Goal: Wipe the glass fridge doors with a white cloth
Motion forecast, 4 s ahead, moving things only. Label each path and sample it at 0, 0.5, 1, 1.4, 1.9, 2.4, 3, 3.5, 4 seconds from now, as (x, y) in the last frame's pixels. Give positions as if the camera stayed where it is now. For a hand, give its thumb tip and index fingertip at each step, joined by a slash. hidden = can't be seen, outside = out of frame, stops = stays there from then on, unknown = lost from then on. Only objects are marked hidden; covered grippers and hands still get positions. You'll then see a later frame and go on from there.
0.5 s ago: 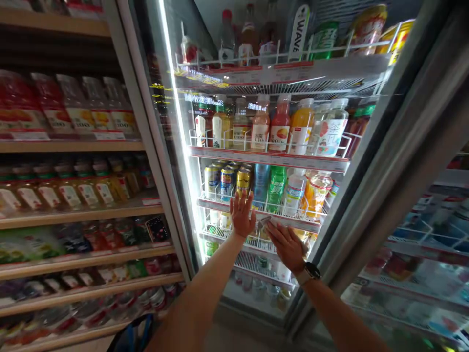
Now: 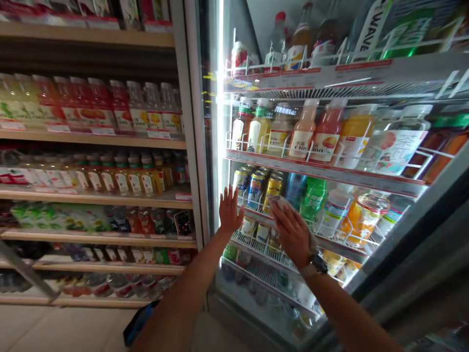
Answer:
white cloth: (280, 206) (255, 201) (233, 206) (230, 216) (230, 207) (227, 197) (229, 224) (260, 177) (269, 239)
left hand: (244, 208)/(237, 192) (245, 212)/(238, 195) (227, 204)/(222, 188) (225, 207)/(223, 190) (224, 210)/(222, 191) (225, 210)/(222, 191) (225, 206)/(221, 190) (233, 208)/(225, 191) (262, 218)/(258, 200)
right hand: (281, 225)/(272, 211) (259, 217)/(247, 206) (238, 220)/(226, 211) (234, 224)/(222, 217) (232, 218)/(221, 211) (231, 208)/(220, 200) (234, 234)/(225, 229) (267, 196)/(253, 184) (273, 250)/(263, 244)

